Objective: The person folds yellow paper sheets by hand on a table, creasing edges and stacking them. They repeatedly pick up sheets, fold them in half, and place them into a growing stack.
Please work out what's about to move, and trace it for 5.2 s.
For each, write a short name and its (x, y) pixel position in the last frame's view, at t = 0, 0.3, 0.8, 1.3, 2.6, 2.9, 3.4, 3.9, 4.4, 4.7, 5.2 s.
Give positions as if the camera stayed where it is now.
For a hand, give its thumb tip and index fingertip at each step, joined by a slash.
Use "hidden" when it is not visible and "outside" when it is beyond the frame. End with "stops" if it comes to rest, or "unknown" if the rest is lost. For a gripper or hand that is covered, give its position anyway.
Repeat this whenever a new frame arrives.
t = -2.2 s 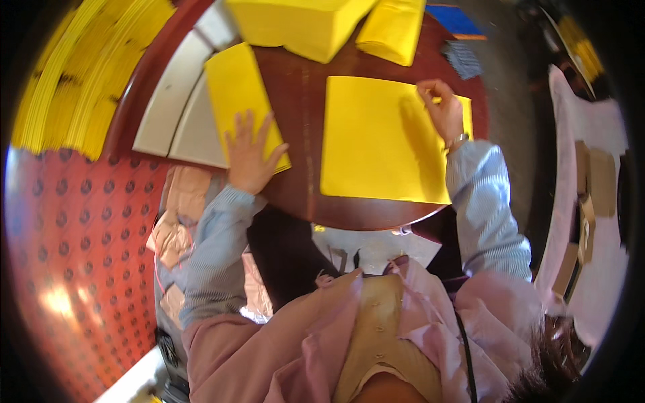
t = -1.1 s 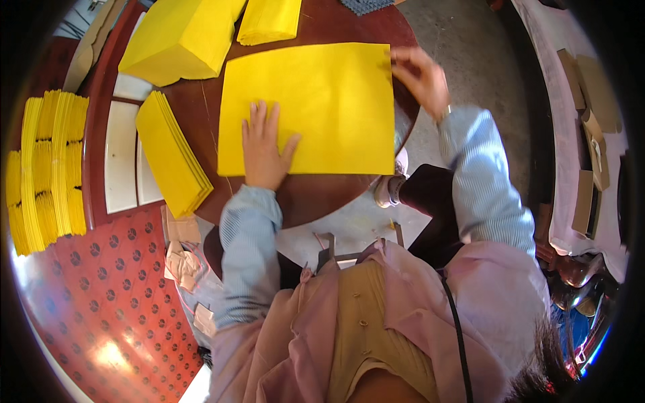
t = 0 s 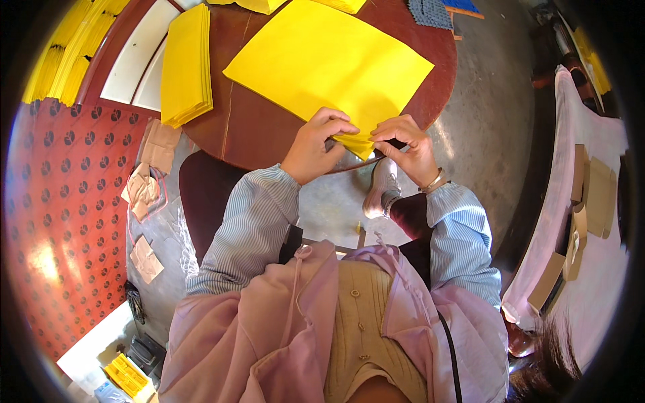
left hand: (340, 142)/(353, 131) (351, 139)/(351, 132) (346, 133)/(348, 126) (351, 137)/(351, 129) (348, 136)/(349, 128) (349, 131)/(347, 125) (350, 135)/(348, 126) (351, 131)/(347, 125) (349, 132)/(348, 126) (341, 137)/(350, 129) (348, 137)/(349, 128)

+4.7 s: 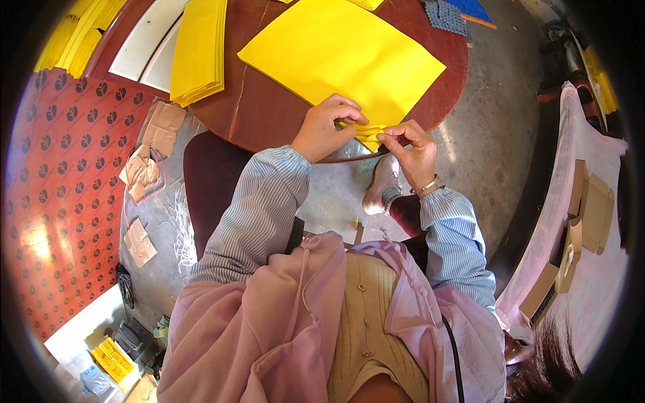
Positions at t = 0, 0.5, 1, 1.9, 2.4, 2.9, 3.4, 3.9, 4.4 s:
right hand: (381, 137)/(385, 133) (380, 138)/(386, 133) (380, 144)/(381, 138) (440, 23)/(449, 18) (446, 32)/(452, 30) (383, 146)/(379, 135) (382, 140)/(383, 133) stops

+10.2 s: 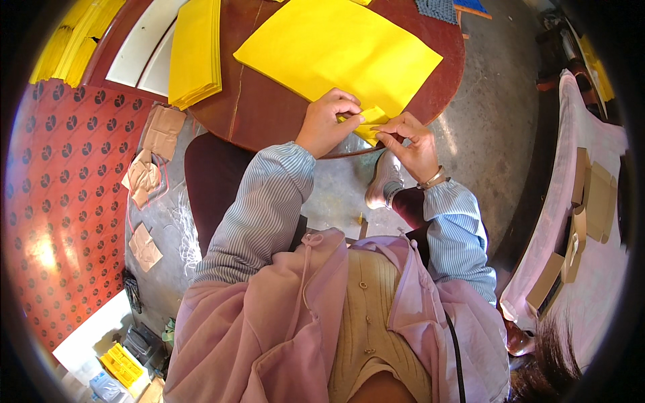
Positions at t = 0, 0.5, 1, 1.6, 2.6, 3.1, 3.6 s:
right hand: (379, 137)/(380, 130) (381, 136)/(384, 131) (384, 133)/(385, 130) (418, 93)/(414, 89) (406, 115)/(407, 109) (383, 137)/(380, 129) (381, 132)/(383, 126)

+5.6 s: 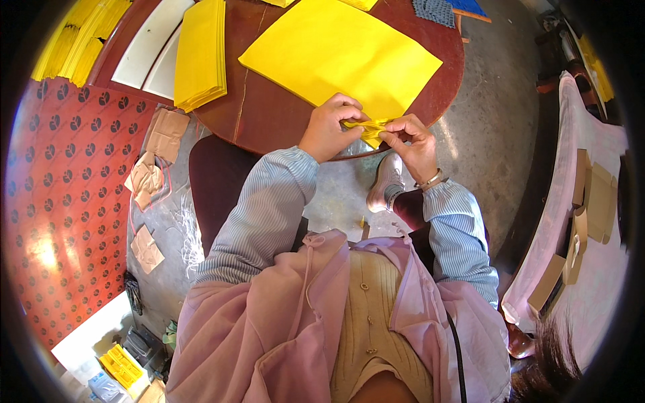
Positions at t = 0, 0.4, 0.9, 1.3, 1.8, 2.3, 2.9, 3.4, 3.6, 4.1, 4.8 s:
right hand: (382, 135)/(385, 128) (388, 133)/(389, 125) (388, 146)/(381, 133) (383, 144)/(379, 133) (381, 135)/(381, 130) (383, 128)/(383, 124) (379, 129)/(380, 121) (379, 129)/(382, 124) (380, 127)/(383, 121) (370, 125)/(377, 111) (398, 100)/(398, 89)

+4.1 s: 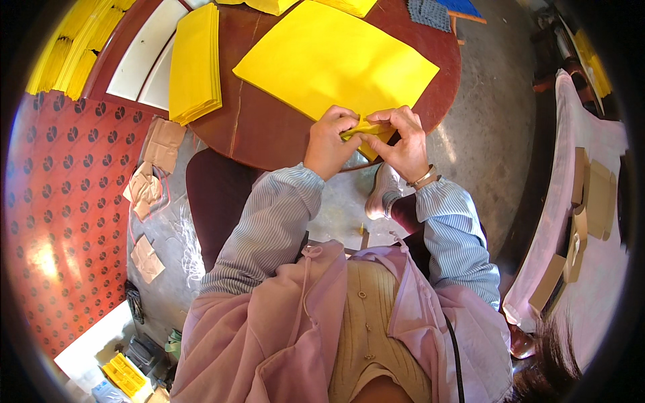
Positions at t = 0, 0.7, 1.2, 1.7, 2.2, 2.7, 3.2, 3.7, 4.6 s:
small yellow paper scrap: hidden (376, 113) (389, 184) (349, 204) stops
right hand: (367, 136)/(374, 122) (395, 110)/(395, 99) (401, 176)/(398, 168) (396, 156)/(400, 152) (436, 39)/(434, 34) (422, 19)/(432, 17) (387, 159)/(387, 150) (381, 156)/(376, 147) (378, 140)/(379, 136)

